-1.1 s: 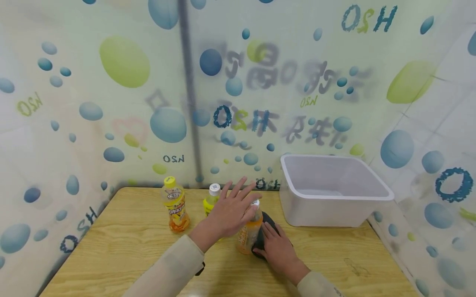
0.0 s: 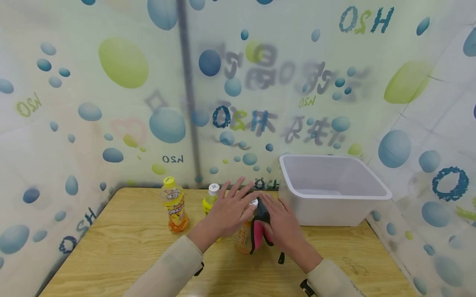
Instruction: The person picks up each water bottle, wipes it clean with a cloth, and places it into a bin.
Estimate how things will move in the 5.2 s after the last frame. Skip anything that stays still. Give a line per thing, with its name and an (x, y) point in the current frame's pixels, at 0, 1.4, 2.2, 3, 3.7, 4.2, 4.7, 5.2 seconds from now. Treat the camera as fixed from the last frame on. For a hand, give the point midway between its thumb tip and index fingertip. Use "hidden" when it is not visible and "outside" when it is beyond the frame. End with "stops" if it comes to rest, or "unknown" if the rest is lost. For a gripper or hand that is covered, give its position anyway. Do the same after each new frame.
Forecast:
dark gray and pink cloth: (261, 225) (264, 234) (263, 233) (261, 225) (263, 239) (269, 233) (263, 233) (264, 235)
right hand: (257, 210) (253, 239) (258, 220) (256, 209) (256, 227) (251, 240) (253, 236) (259, 223)

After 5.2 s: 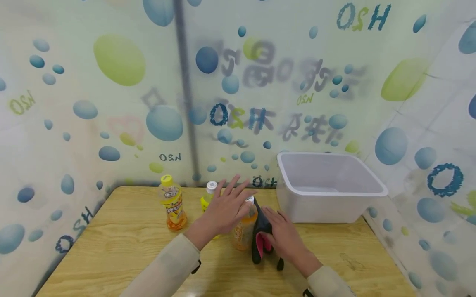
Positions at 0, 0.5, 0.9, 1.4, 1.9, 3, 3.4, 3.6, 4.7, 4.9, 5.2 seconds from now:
orange drink bottle with white cap: (244, 227) (245, 225) (246, 225) (246, 225) (246, 224) (246, 222) (245, 221) (244, 219) (259, 187) (265, 175) (277, 159)
dark gray and pink cloth: (262, 233) (275, 233) (307, 236) (288, 250) (286, 250) stops
right hand: (257, 221) (280, 220) (305, 223) (263, 252) (255, 257) (255, 255) (257, 254) (258, 254) (317, 198) (331, 190) (335, 188)

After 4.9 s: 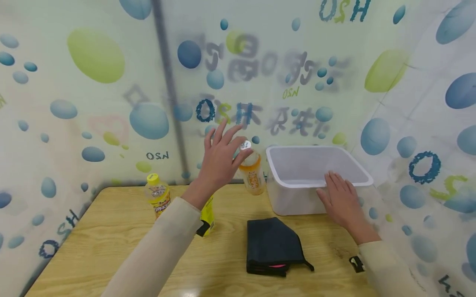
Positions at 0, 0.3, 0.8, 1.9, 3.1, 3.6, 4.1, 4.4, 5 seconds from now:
orange drink bottle with white cap: (251, 170) (262, 154) (286, 156) (288, 174) (287, 177) stops
left hand: (246, 146) (255, 132) (280, 136) (286, 162) (281, 165) (253, 155) (216, 162) (206, 172) (199, 184)
right hand: (318, 183) (322, 181) (322, 181) (317, 183) (318, 183) (316, 183) (294, 197) (263, 220) (244, 254)

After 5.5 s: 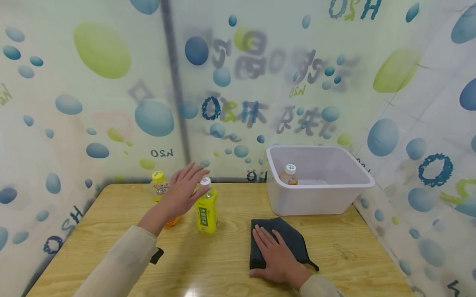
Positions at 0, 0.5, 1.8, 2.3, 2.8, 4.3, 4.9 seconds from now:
yellow bottle with white cap: (207, 208) (207, 208) (222, 216) stops
dark gray and pink cloth: (278, 245) (278, 245) (238, 225) (236, 218) (229, 215) (246, 219) (232, 214)
left hand: (205, 182) (205, 184) (221, 189) stops

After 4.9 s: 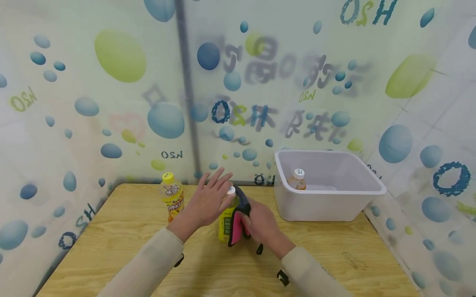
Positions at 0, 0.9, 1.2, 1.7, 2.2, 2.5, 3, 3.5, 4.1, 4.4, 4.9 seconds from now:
dark gray and pink cloth: (239, 217) (237, 215) (238, 215) (238, 217) (239, 219) (245, 220) (252, 222) (244, 223) (234, 214) (233, 214) (236, 217)

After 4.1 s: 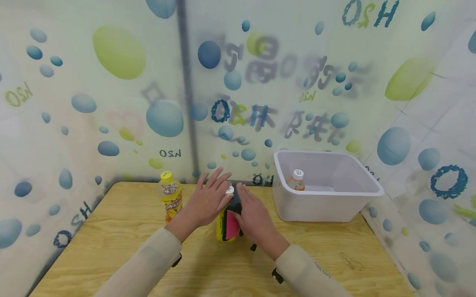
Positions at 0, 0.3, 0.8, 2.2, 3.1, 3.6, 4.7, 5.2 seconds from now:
dark gray and pink cloth: (233, 214) (232, 214) (235, 217) (250, 222) (245, 224) (243, 218) (237, 217) (250, 222)
right hand: (231, 199) (230, 201) (234, 206) (235, 230) (242, 215) (241, 205) (236, 205) (234, 225)

